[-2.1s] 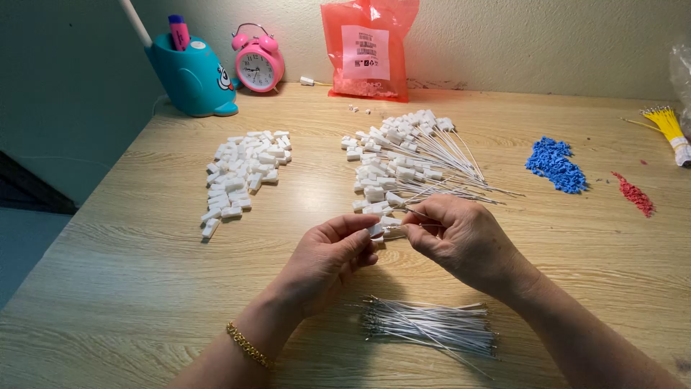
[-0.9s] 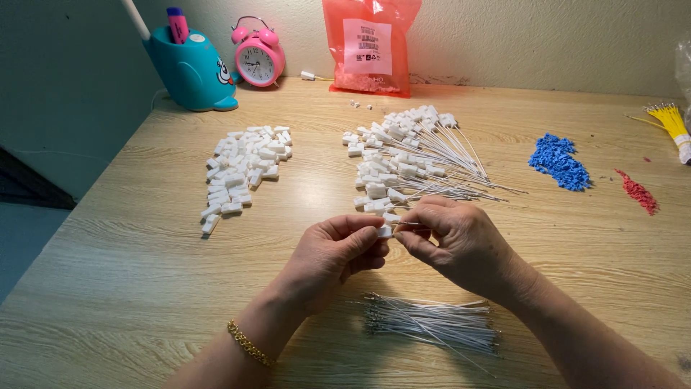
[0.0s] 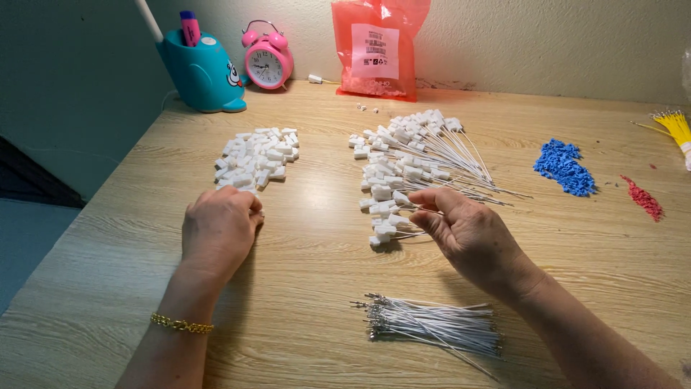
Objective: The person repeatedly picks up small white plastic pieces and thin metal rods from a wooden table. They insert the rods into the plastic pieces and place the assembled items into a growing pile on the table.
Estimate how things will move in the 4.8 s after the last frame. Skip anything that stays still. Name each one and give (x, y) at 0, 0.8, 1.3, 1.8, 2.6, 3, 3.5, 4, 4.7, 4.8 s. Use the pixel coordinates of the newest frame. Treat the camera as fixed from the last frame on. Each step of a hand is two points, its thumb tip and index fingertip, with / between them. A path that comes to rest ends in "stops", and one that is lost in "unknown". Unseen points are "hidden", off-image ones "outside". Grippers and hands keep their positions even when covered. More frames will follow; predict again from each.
thin white wire with metal tip: (421, 210) (401, 238) (408, 230) (405, 233) (399, 241) (397, 244) (415, 232) (435, 233) stops
left hand: (261, 219)/(256, 213) (389, 237)/(394, 234) (387, 240)/(383, 223) (387, 247)/(382, 225) (393, 246)/(386, 226) (396, 252)/(387, 231) (380, 251)/(373, 215) (233, 219)/(219, 210) (357, 232)/(361, 222) (363, 235)/(367, 227)
right hand: (418, 213)/(410, 202) (402, 240)/(405, 240) (412, 230)/(409, 229) (408, 235)/(409, 237) (404, 240)/(403, 242) (400, 242)/(402, 246) (404, 225)/(401, 229) (400, 304)/(419, 300) (405, 314)/(417, 308) (406, 324)/(417, 308)

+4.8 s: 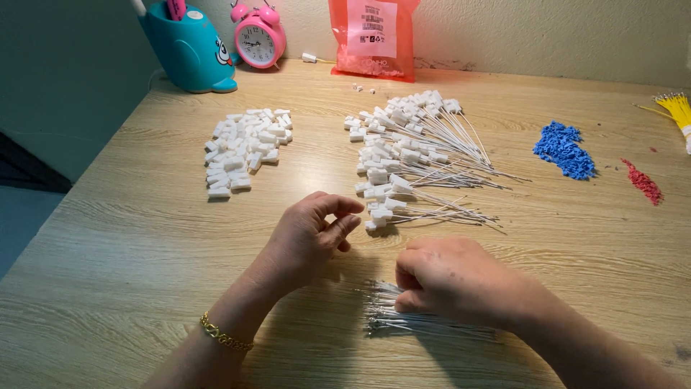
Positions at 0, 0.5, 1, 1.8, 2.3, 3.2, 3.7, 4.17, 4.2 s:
small bunch of thin white wires: (397, 294) (401, 242) (405, 214) (414, 159) (417, 184) (413, 198) stops
left hand: (358, 219)/(362, 210) (365, 211)/(372, 203) (369, 223)/(381, 213) (427, 301)/(430, 299) (368, 181)/(372, 167) (387, 213)/(391, 208) (372, 205)/(374, 185) (361, 191)/(368, 193) (360, 190)/(367, 194)
right hand: (401, 308)/(412, 292) (414, 253)/(415, 259) (408, 212)/(410, 225) (405, 159)/(408, 169) (414, 198)/(415, 200) (403, 209)/(400, 210) (407, 208)/(411, 212) stops

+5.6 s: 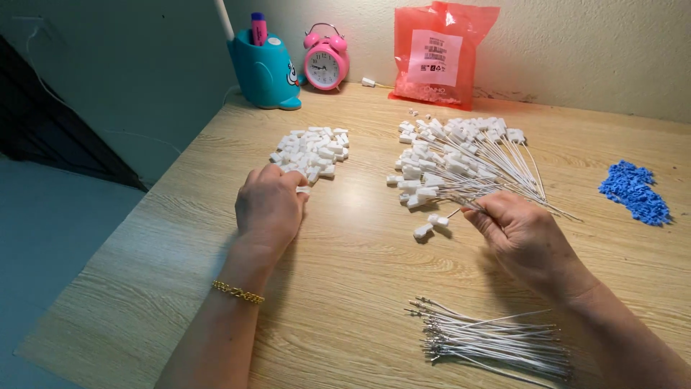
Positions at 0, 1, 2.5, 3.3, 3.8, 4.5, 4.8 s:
white plastic connector: (302, 190) hidden (433, 223) (432, 225) (433, 230) (432, 229) (438, 227)
small bunch of thin white wires: (471, 202) (506, 181) (485, 213) (480, 216) (458, 221) (456, 219) (488, 192)
left hand: (307, 197)/(305, 186) (445, 245)/(439, 243) (437, 234)/(440, 212) (442, 235)/(440, 213) (444, 237)/(441, 221) (405, 224)/(411, 197) (284, 204)/(277, 194)
right hand: (466, 215)/(484, 234) (491, 187)/(482, 186) (470, 225)/(472, 230) (470, 228)/(476, 239) (460, 234)/(460, 237) (455, 230)/(469, 246) (484, 207)/(484, 215)

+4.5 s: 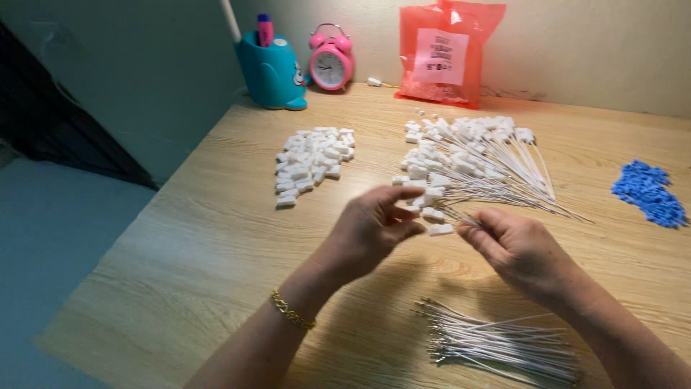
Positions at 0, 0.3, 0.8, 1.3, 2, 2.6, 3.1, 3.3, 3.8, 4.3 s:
white plastic connector: (285, 202) (288, 196) hidden hidden hidden (421, 226) (440, 235) (446, 234) (430, 220) (434, 218)
small bunch of thin white wires: (465, 219) (499, 192) (478, 208) (460, 222) (480, 221) (469, 224) (464, 225) (467, 221) (482, 217) (481, 219)
left hand: (413, 224)/(420, 197) (292, 204)/(286, 193) (372, 207)/(386, 190) (454, 230)/(453, 226) (448, 232)/(446, 232) (415, 214)/(430, 202) (433, 224)/(440, 211) (443, 225)/(447, 216) (430, 223)/(426, 206) (428, 222)/(427, 206)
right hand: (465, 231)/(479, 247) (494, 207)/(495, 216) (475, 213)/(475, 232) (464, 222)/(464, 241) (460, 230)/(464, 235) (454, 228)/(451, 234) (443, 230)/(440, 232) (450, 227)/(446, 227) (473, 227)/(468, 227) (474, 231)/(471, 232)

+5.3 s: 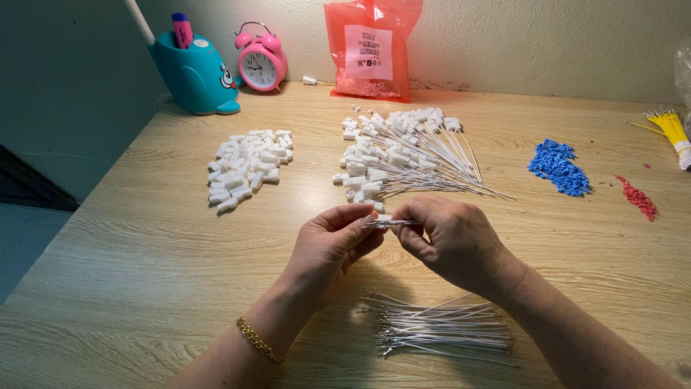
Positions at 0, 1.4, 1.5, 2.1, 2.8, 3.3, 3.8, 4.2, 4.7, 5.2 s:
small bunch of thin white wires: (396, 223) (398, 206) (396, 203) (401, 206) (410, 214) (413, 210) (419, 206) (411, 210) (411, 212) (404, 216)
left hand: (374, 219)/(373, 208) (316, 201)/(332, 186) (359, 211)/(364, 198) (380, 220)/(382, 220) (359, 214)/(366, 202) (361, 216)/(371, 210) (367, 222)/(374, 209) (370, 224)/(375, 213) stops
right hand: (399, 227)/(402, 230) (401, 203)/(399, 213) (400, 209)/(397, 220) (392, 217)/(389, 219) (398, 221)/(401, 232) (399, 220)/(398, 224) (407, 217)/(406, 223) (403, 220)/(399, 224) (402, 220)/(398, 225) (395, 225)/(395, 232)

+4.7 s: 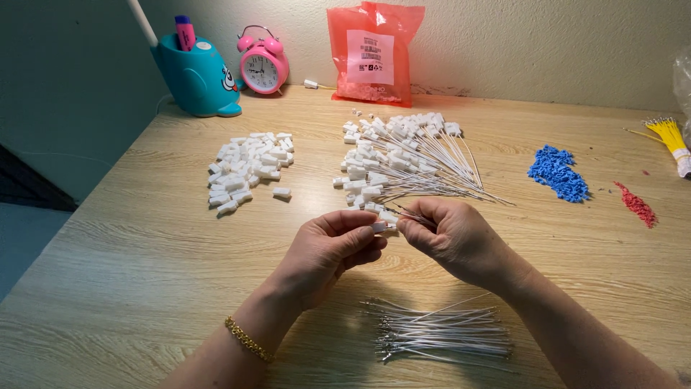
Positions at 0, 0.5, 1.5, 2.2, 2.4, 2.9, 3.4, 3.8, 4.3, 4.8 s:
white plastic connector: (282, 192) (282, 192) hidden hidden (369, 229) (369, 221) (371, 220) (376, 221) (381, 224) (379, 227)
small bunch of thin white wires: (412, 216) (405, 220) (405, 204) (408, 214) (416, 215) (417, 216) (417, 213) (417, 213) (412, 217) (407, 221)
left hand: (374, 230)/(376, 217) (376, 229)/(379, 218) (332, 206)/(344, 195) (381, 226)/(389, 223) (362, 214)/(370, 206) (359, 215)/(363, 208) (363, 214)/(366, 209) (367, 216)/(371, 211) (373, 219)/(374, 213) (377, 223)/(376, 215)
right hand: (403, 224)/(400, 228) (396, 229)/(396, 236) (405, 212)/(393, 211) (399, 225)/(395, 227) (404, 227)/(403, 231) (401, 225)/(402, 230) (405, 223)/(404, 229) (407, 221)/(407, 230) (399, 222)/(401, 236) (395, 225)/(396, 240)

